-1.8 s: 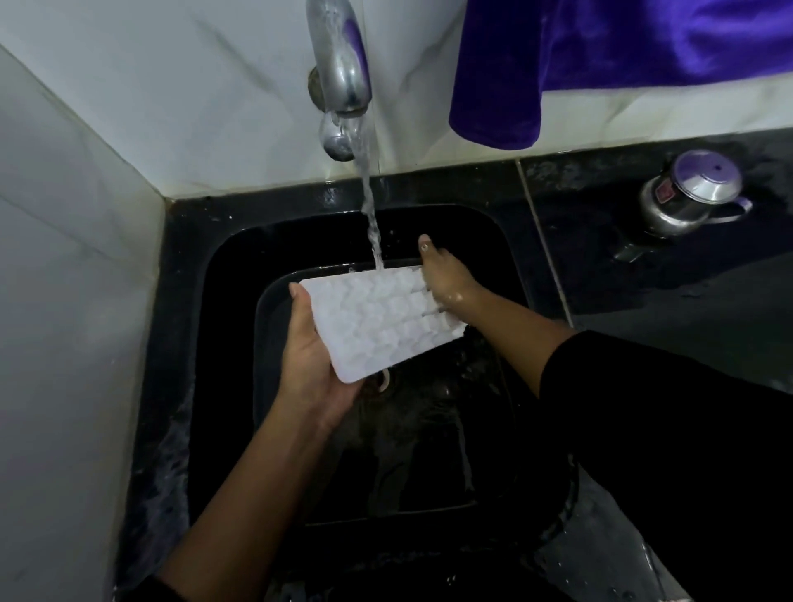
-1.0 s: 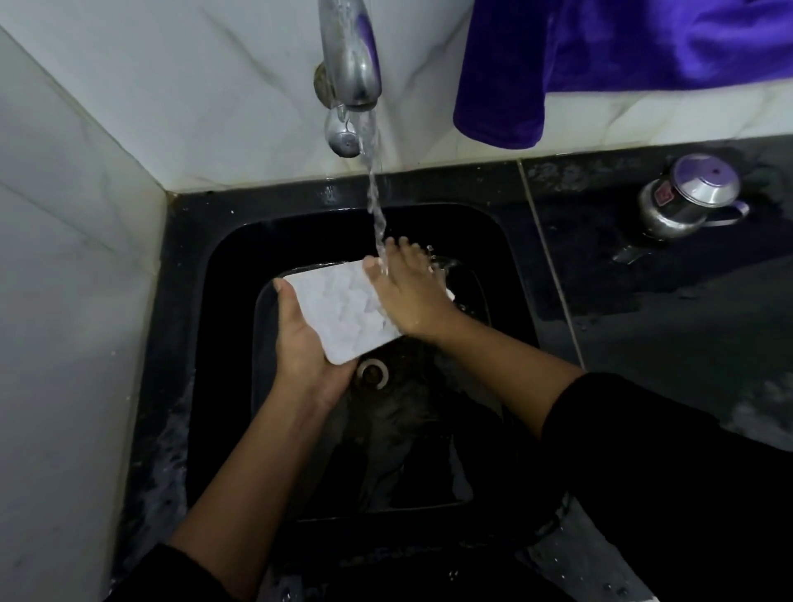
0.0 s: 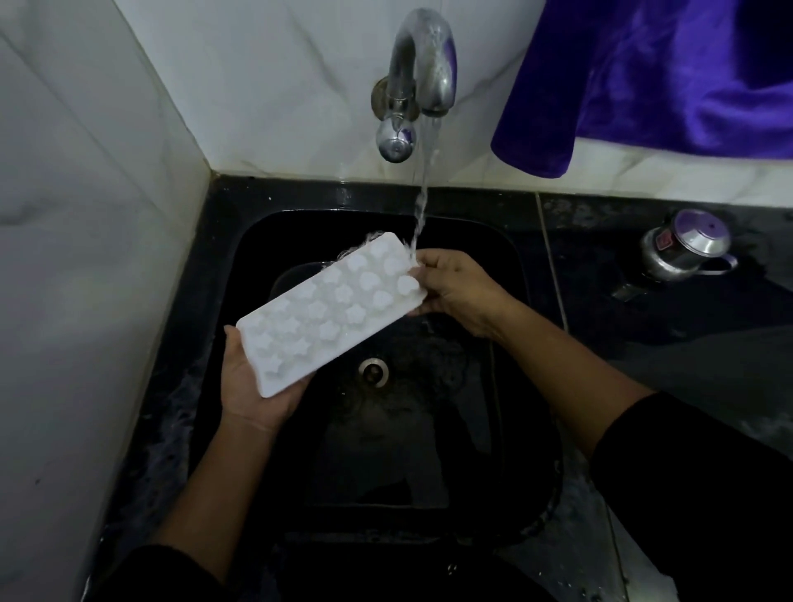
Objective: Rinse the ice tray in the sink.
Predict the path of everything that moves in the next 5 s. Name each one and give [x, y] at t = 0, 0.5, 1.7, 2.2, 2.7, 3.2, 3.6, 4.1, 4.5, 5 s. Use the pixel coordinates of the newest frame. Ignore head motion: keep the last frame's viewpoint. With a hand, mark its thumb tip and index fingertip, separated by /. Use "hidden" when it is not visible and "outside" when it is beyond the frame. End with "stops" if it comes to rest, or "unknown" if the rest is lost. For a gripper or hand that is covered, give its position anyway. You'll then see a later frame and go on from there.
white ice cube tray: [330, 313] [353, 322] [385, 323] [361, 309] [386, 308] [425, 303] [425, 315] [427, 339] [392, 306] [370, 279]
left hand: [256, 318]/[314, 318] [265, 307]/[314, 309] [361, 318]/[366, 304] [340, 311]/[344, 294] [368, 303]/[371, 292] [392, 290]/[384, 272] [380, 280]/[376, 264] [385, 266]/[388, 274] [324, 256]/[335, 272] [297, 317]/[309, 291]
right hand: [410, 274]/[395, 275] [406, 252]/[400, 278] [408, 278]/[399, 296] [393, 279]/[385, 302] [412, 288]/[402, 311] [439, 286]/[435, 303] [441, 292]/[439, 316] [436, 315]/[448, 331] [439, 267]/[451, 295] [447, 250]/[433, 255]

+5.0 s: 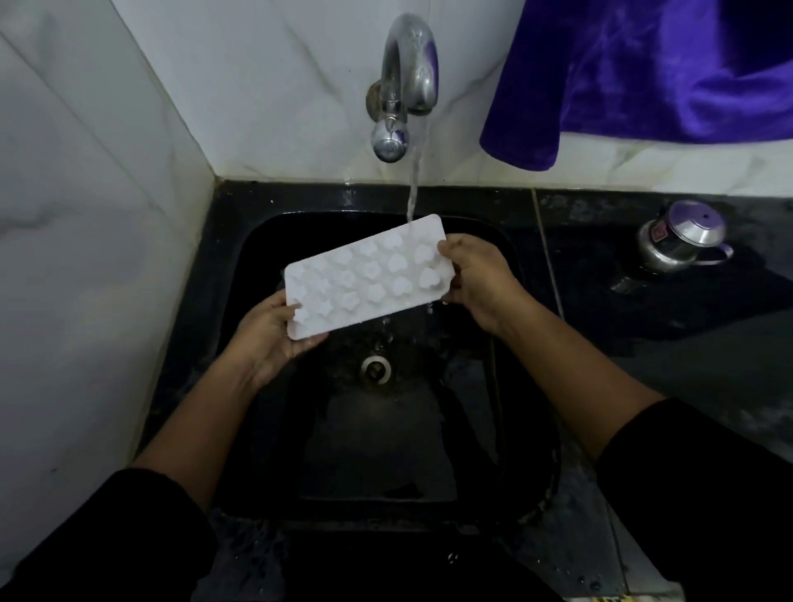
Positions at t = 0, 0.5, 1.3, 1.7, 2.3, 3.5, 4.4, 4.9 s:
white ice cube tray: [368, 276] [440, 267] [391, 253] [386, 252] [414, 255] [448, 274] [347, 271] [456, 257]
left hand: [299, 314]/[309, 289] [350, 278]/[364, 249] [316, 280]/[314, 249] [305, 262]/[301, 222] [317, 268]/[359, 295] [369, 301]/[390, 305] [253, 277]/[285, 274] [373, 270]/[393, 276]
right hand: [442, 245]/[428, 251] [521, 273]/[508, 269] [486, 271]/[470, 235] [473, 301]/[461, 264] [487, 220]/[493, 222] [511, 234]/[509, 231] [427, 252]/[418, 250] [533, 232]/[522, 226]

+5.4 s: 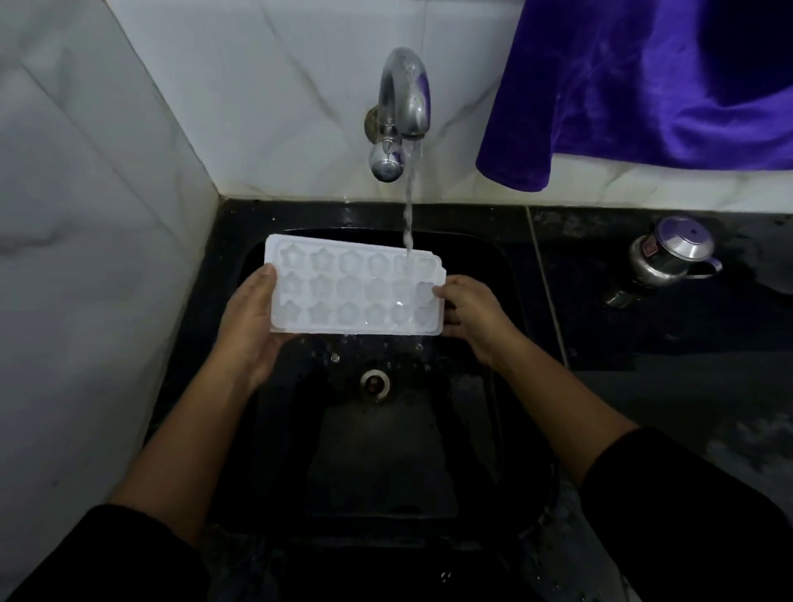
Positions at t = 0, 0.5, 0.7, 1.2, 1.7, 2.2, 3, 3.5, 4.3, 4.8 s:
white ice cube tray: [356, 287] [344, 319] [344, 317] [351, 319] [354, 290] [346, 303] [327, 311] [358, 360] [432, 411] [500, 448]
left hand: [270, 267]/[294, 264] [264, 306]/[290, 300] [263, 306]/[288, 298] [265, 309]/[292, 302] [219, 260]/[275, 262] [249, 288]/[268, 281] [209, 301]/[223, 270] [276, 357]/[293, 348] [360, 408]/[371, 401] [398, 470]/[423, 479]
right hand: [435, 291]/[429, 293] [389, 147]/[385, 173] [393, 152]/[383, 177] [427, 280]/[417, 304] [447, 252]/[438, 265] [432, 287]/[422, 292] [432, 300]/[434, 295] [425, 348]/[429, 351] [492, 352]/[486, 360] [608, 459]/[586, 409]

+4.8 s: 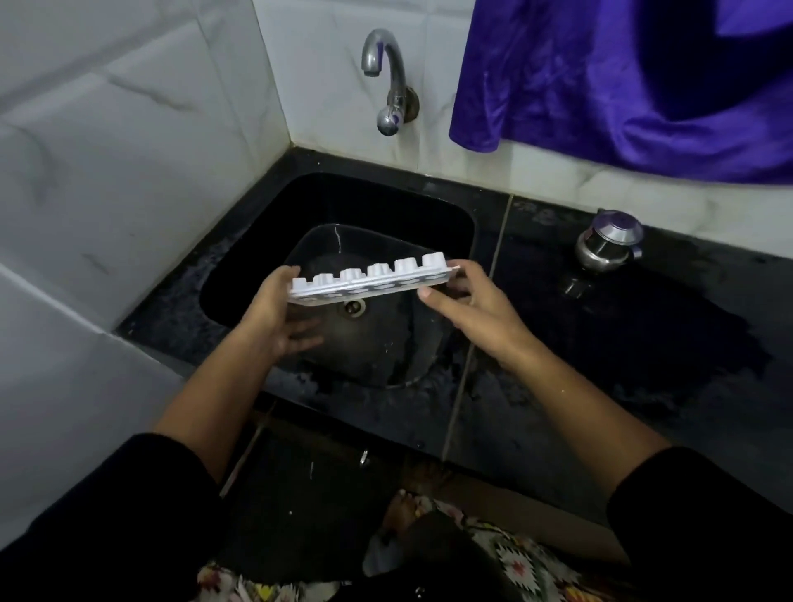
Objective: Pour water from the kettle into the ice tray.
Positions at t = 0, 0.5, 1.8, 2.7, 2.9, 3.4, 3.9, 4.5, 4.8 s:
white ice cube tray: [370, 281] [482, 323] [592, 350] stops
small steel kettle: [608, 241] [608, 241] [608, 241] [662, 254] [724, 272] [755, 318] [756, 317] [726, 303] [710, 310]
left hand: [300, 266]/[318, 289] [406, 307]/[425, 338] [559, 370]/[519, 340] [542, 365]/[507, 337] [540, 365]/[512, 337] [556, 370]/[511, 340] stops
right hand: [423, 285]/[436, 273] [570, 327]/[573, 346] [667, 276]/[661, 282] [713, 264]/[728, 274] [789, 270]/outside outside outside [764, 265]/[788, 292] [735, 271]/[759, 301]

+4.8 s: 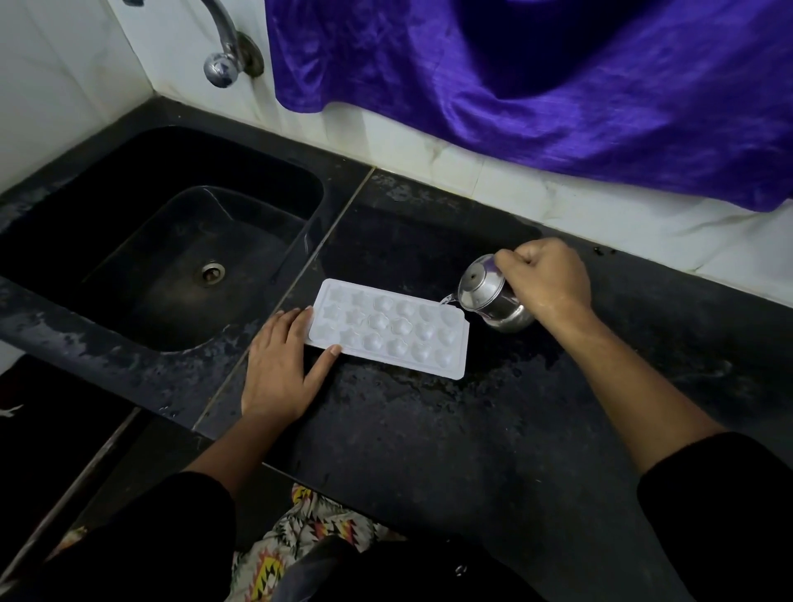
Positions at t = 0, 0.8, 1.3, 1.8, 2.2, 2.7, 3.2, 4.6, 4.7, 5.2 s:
small steel kettle: [494, 293] [479, 278] [473, 278] [459, 253] [440, 273] [446, 242] [404, 272] [395, 245] [396, 239] [363, 276]
right hand: [501, 253]/[519, 285] [493, 237]/[506, 269] [487, 237]/[500, 267] [479, 212]/[488, 238] [445, 236]/[468, 260] [479, 214]/[485, 231] [410, 233]/[430, 258] [427, 209]/[430, 229] [436, 207]/[440, 225] [377, 241]/[400, 267]

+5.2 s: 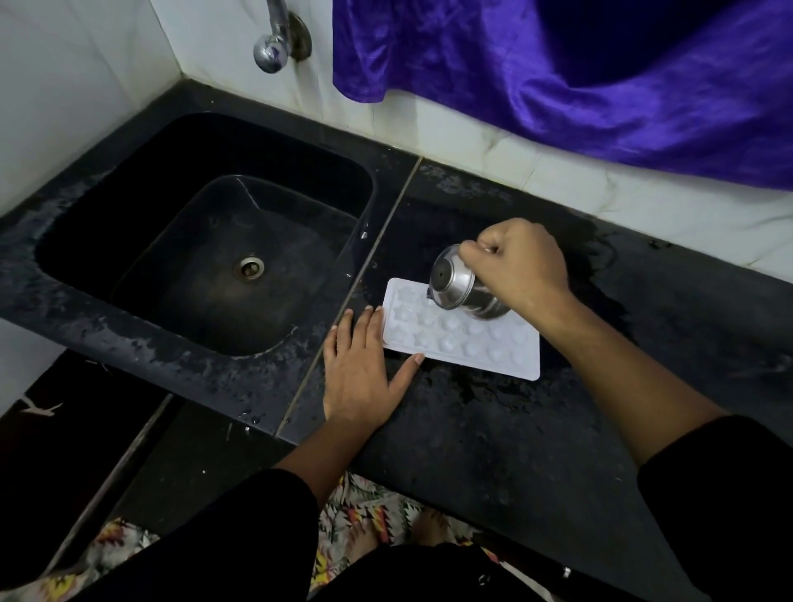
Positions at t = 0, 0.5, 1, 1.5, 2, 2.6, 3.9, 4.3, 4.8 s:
small steel kettle: [465, 283] [494, 267] [509, 282] [518, 276] [553, 277] [537, 285] [580, 293] [604, 291] [573, 305]
right hand: [470, 245]/[498, 272] [525, 227]/[536, 254] [518, 241]/[545, 272] [534, 229]/[552, 262] [570, 230]/[591, 265] [546, 243]/[573, 273] [602, 249]/[618, 280] [629, 251]/[636, 282] [576, 266]/[608, 297]

